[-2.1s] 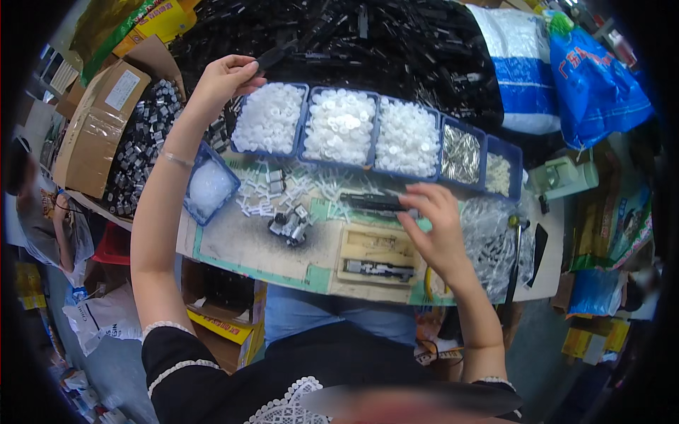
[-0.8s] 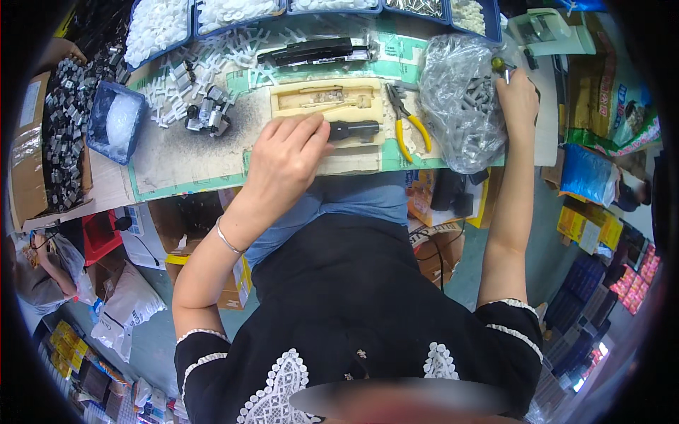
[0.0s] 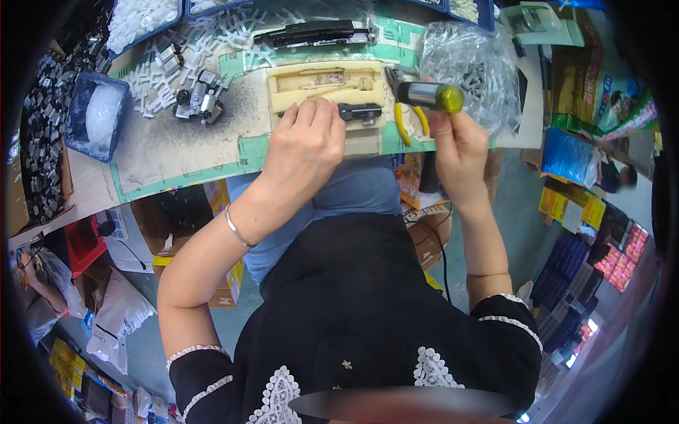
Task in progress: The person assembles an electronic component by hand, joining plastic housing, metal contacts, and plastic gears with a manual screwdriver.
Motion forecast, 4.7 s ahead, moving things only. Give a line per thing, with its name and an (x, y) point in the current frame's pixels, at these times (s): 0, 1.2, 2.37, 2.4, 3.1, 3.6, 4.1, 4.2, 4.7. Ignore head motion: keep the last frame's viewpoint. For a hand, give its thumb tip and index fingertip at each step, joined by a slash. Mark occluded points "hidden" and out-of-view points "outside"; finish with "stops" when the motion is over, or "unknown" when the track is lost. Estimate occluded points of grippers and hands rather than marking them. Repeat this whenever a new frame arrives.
small hammer with yellow-tipped head: (443, 111) (414, 108) (303, 103) (291, 113) (505, 100) stops
yellow-handled pliers: (407, 114) (407, 114) (407, 114) (407, 114) (407, 114) (408, 116) (376, 144) (373, 151) (407, 113)
black plastic housing cover: (342, 111) (343, 113) (310, 111) (303, 112) (343, 112) (326, 129) (331, 120) (334, 127) (200, 212)
black plastic housing base: (346, 118) (346, 118) (346, 118) (346, 118) (345, 118) (330, 129) (335, 122) (337, 129) (204, 214)
left hand: (327, 128)/(329, 114) (322, 136)/(330, 109) (340, 169)/(341, 158) (340, 169)/(340, 158) (335, 126)/(336, 97) (329, 104)/(337, 86) (333, 122)/(332, 99) (333, 130)/(334, 106) (214, 217)/(216, 211)
right hand: (421, 113)/(417, 100) (409, 108)/(406, 104) (298, 116)/(292, 90) (295, 116)/(289, 89) (482, 84)/(484, 77) (395, 130)/(404, 128) (365, 183)/(382, 176) (363, 182)/(379, 173) (399, 131)/(410, 128)

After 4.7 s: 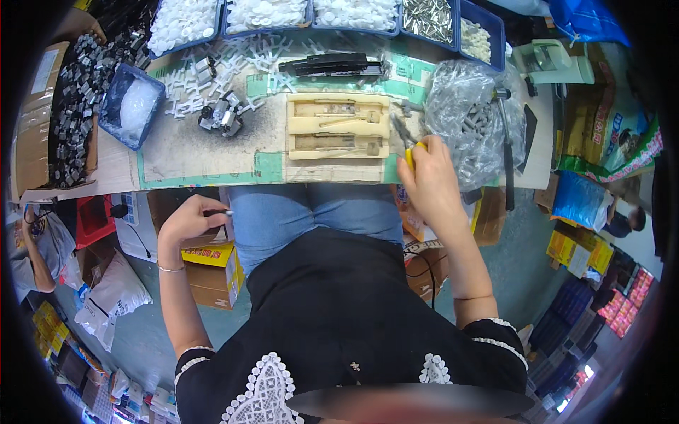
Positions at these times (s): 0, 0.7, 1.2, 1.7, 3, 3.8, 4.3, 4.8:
black plastic housing base: hidden (302, 73) (373, 99) (333, 142) stops
small metal motor: hidden hidden (216, 113) (242, 133) (306, 141) stops
small white plastic gear: hidden hidden hidden hidden hidden (395, 44) (365, 98) (342, 162)
thin metal pin: hidden hidden hidden hidden hidden (401, 50) (372, 96) (345, 161)
left hand: (224, 221)/(227, 216) (230, 140)/(217, 124) (223, 111)/(216, 104) (246, 140)/(245, 123) (388, 24)/(395, 13) (375, 45)/(383, 38) (348, 102)/(346, 77) (334, 185)/(338, 179)
right hand: (402, 162)/(413, 160) (327, 67)/(313, 56) (376, 112)/(377, 90) (356, 171)/(353, 143) (425, 18)/(426, 18) (404, 50)/(422, 57) (380, 96)/(405, 109) (355, 168)/(359, 159)

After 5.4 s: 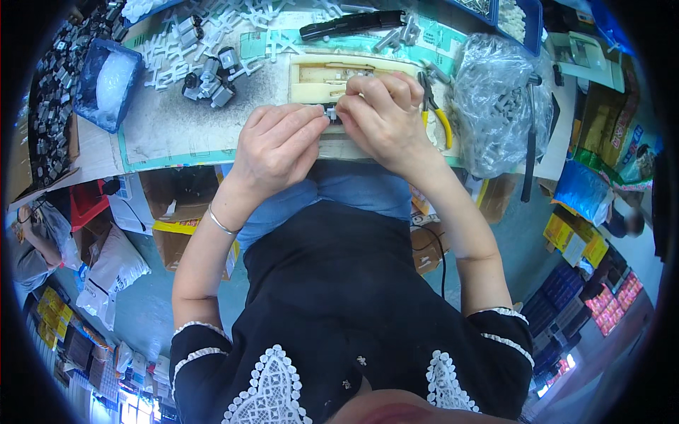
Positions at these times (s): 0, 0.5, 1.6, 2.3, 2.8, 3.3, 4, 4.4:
white plastic gear: hidden hidden hidden (364, 62) (359, 153) (341, 116) stops
thin metal pin: hidden hidden outside (384, 69) (358, 147) (343, 117) hidden hidden
left hand: (314, 136)/(326, 121) (338, 132)/(330, 127) outside (350, 63)/(356, 62) (348, 167)/(350, 156) (347, 156)/(347, 134) (333, 120)/(321, 104) outside
right hand: (346, 115)/(346, 107) (446, 10)/(456, 6) outside (384, 78)/(418, 97) (371, 159)/(372, 145) (356, 125)/(356, 118) outside outside

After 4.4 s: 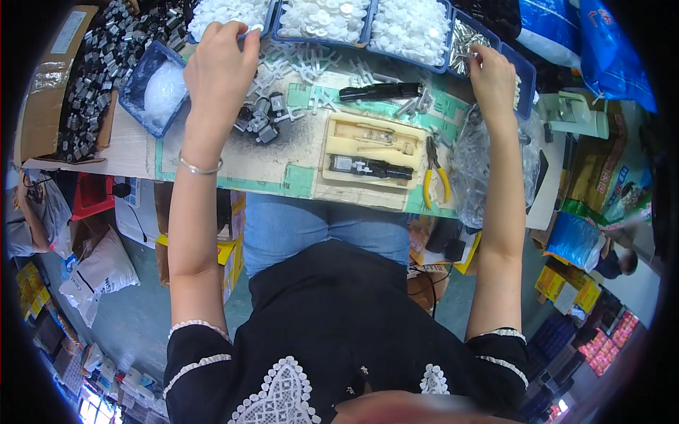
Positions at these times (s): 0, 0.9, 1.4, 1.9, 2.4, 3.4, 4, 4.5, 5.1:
large white plastic gear: (255, 31) (382, 135) (390, 152) (378, 180) (373, 194) (374, 168) stops
thin metal pin: (470, 55) (396, 141) (397, 159) (383, 183) (376, 199) (375, 169) (373, 167) hidden hidden
left hand: (259, 33)/(245, 32) (365, 135)/(378, 119) (376, 150)/(387, 136) (380, 190)/(382, 175) (366, 201)/(368, 187) (358, 190)/(365, 173) (360, 198)/(375, 179) (290, 131)/(305, 105) (281, 136)/(277, 120)
right hand: (472, 57)/(471, 54) (399, 150)/(422, 151) (397, 171)/(418, 181) (387, 188)/(401, 177) (384, 206)/(387, 197) (389, 174)/(390, 170) (390, 176)/(385, 164) (446, 151)/(446, 137) (431, 138)/(431, 126)

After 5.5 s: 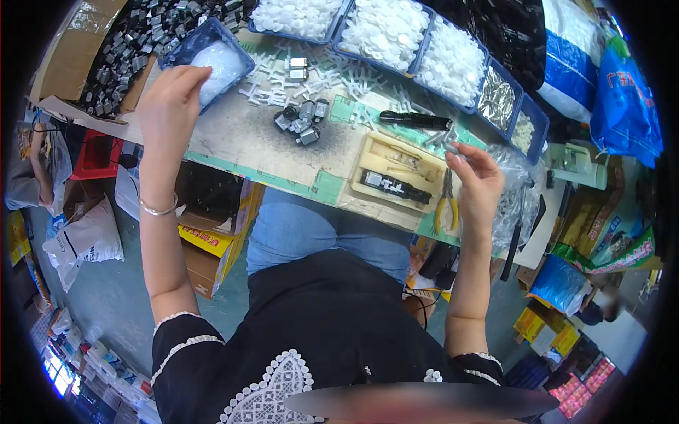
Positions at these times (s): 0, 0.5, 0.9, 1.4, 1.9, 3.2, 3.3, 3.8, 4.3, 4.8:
small hammer with yellow-tipped head: (520, 220) (520, 220) (520, 220) (520, 220) (520, 220) (520, 220) (520, 220) (520, 220) (520, 220) (524, 185)
black plastic housing cover: hidden hidden hidden hidden hidden outside outside (401, 182) (404, 189) (405, 188)
white plastic linkage rod: (210, 72) (243, 84) (369, 152) (393, 181) (400, 189) (395, 189) (395, 189) hidden hidden hidden
grey plastic sleeve: (453, 149) (440, 160) (396, 159) (410, 191) (415, 197) (416, 197) (416, 197) hidden hidden hidden
left hand: (200, 80)/(206, 70) (234, 93)/(240, 82) (347, 146)/(355, 134) (376, 189)/(384, 168) (379, 204)/(392, 190) outside outside (366, 176)/(378, 151) (377, 192)/(393, 180) (385, 196)/(397, 182)
right hand: (451, 159)/(457, 144) (432, 171)/(443, 150) (397, 186)/(406, 156) (413, 215)/(421, 197) (417, 216)/(425, 205) (445, 201)/(450, 192) (446, 200)/(449, 191) (419, 183)/(411, 169) (507, 191)/(519, 182) (522, 186)/(530, 181)

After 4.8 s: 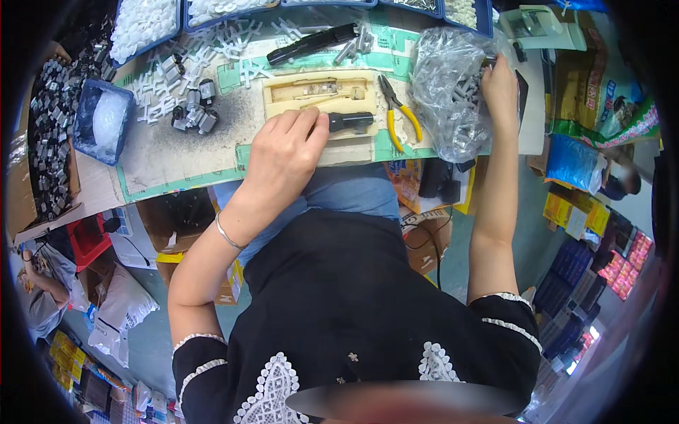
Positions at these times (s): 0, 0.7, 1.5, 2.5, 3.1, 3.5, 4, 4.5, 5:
small hammer with yellow-tipped head: (490, 66) (430, 119) (398, 128) (301, 120) (502, 82) (496, 114) stops
yellow-handled pliers: (397, 110) (397, 110) (397, 110) (397, 110) (397, 110) (394, 108) (373, 149) (381, 174) (393, 94)
black plastic housing base: (337, 127) (337, 127) (337, 127) (337, 127) (351, 125) (326, 109) (306, 135) (335, 169) (306, 134)
black plastic housing cover: (335, 121) (335, 120) (333, 121) (316, 116) (347, 121) (323, 108) (302, 135) (332, 168) (300, 138)
left hand: (319, 138)/(322, 118) (322, 128)/(318, 126) (321, 134)/(324, 114) (332, 174)/(331, 166) (331, 146)/(333, 123) (340, 125)/(328, 100) (322, 133)/(321, 103) (327, 169)/(340, 146) (253, 74)/(279, 68)
right hand: (488, 67)/(495, 59) (419, 118)/(414, 104) (399, 123)/(397, 117) (307, 124)/(307, 99) (495, 82)/(502, 87) (393, 139)/(403, 132) (372, 179)/(385, 179) (370, 183)/(386, 181) (394, 125)/(413, 111)

